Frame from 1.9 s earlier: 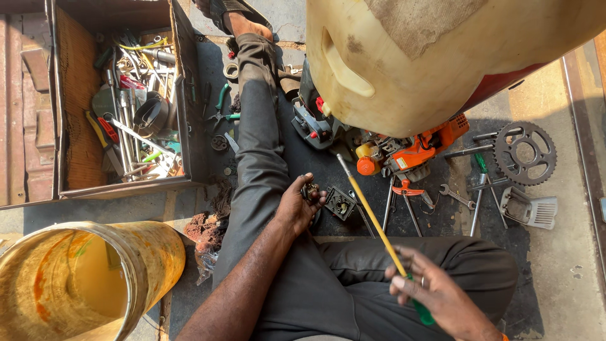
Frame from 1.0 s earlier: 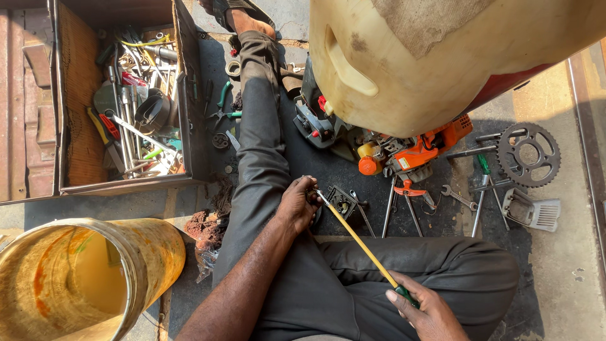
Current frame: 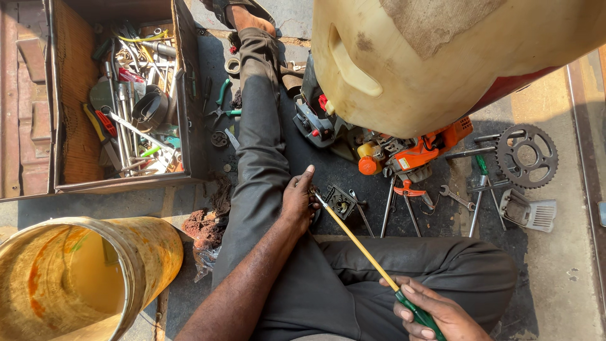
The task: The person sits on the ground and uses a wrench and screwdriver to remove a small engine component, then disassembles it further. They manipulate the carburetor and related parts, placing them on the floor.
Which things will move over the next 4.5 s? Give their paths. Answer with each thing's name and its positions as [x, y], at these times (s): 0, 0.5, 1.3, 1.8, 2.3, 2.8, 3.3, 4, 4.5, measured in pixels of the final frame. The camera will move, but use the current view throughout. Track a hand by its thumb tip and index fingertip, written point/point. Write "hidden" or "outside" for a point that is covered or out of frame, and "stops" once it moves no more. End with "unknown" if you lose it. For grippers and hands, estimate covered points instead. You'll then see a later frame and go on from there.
long yellow screwdriver with green handle: [376, 264] [368, 267] [362, 270] [370, 253] [373, 245] [372, 255] [376, 258] [376, 243] [378, 243]
right hand: [408, 287]/[385, 281] [388, 292]/[373, 279] [394, 305]/[370, 291] [396, 300]/[401, 271] [397, 288]/[402, 261] [400, 285]/[393, 275] [402, 284]/[388, 271] [395, 284]/[397, 262] [403, 282]/[404, 259]

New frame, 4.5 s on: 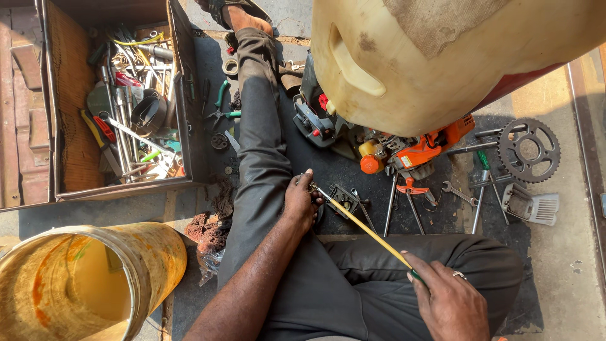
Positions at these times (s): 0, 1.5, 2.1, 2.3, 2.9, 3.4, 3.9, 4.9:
long yellow screwdriver with green handle: [382, 242] [380, 235] [389, 232] [395, 234] [395, 229] [398, 231] [403, 237] [374, 194]
small metal carburetor: [314, 192] [314, 190] [314, 191] [315, 191] [315, 190] [316, 191] [318, 194] [329, 198]
left hand: [310, 170]/[312, 181] [309, 170]/[313, 178] [309, 170]/[313, 179] [309, 171]/[313, 177] [309, 171]/[312, 176] [311, 173]/[313, 179] [317, 175]/[317, 180] [324, 190]/[329, 196]
right hand: [407, 280]/[408, 257] [409, 269]/[415, 248] [406, 254]/[412, 240] [403, 248]/[412, 239] [387, 233]/[394, 224] [376, 226]/[382, 219] [368, 223]/[373, 208] [370, 202]/[372, 199]

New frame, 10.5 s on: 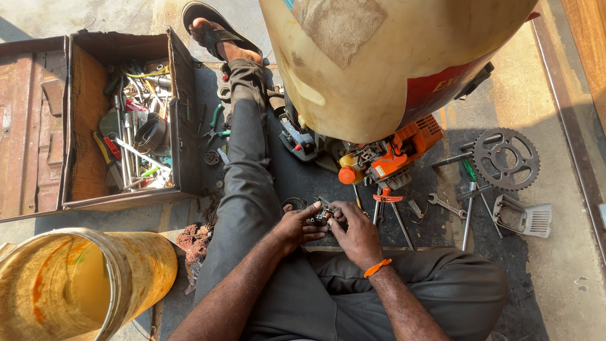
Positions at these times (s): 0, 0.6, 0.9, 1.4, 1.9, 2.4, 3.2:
long yellow screwdriver with green handle: [360, 206] [360, 206] [360, 206] [360, 206] [360, 206] [343, 216] [320, 226]
small metal carburetor: [324, 215] [326, 214] [326, 215] [326, 215] [320, 212] [318, 204] [313, 197]
left hand: [316, 202]/[322, 213] [316, 202]/[324, 214] [317, 203]/[325, 214] [317, 203]/[324, 217] [313, 199]/[317, 209] [308, 191]/[320, 206] [311, 187]/[316, 194]
right hand: [332, 222]/[333, 211] [329, 220]/[331, 223] [330, 219]/[332, 222] [329, 222]/[330, 222] [363, 231]/[370, 227] [369, 235]/[368, 226] [379, 243]/[372, 217]

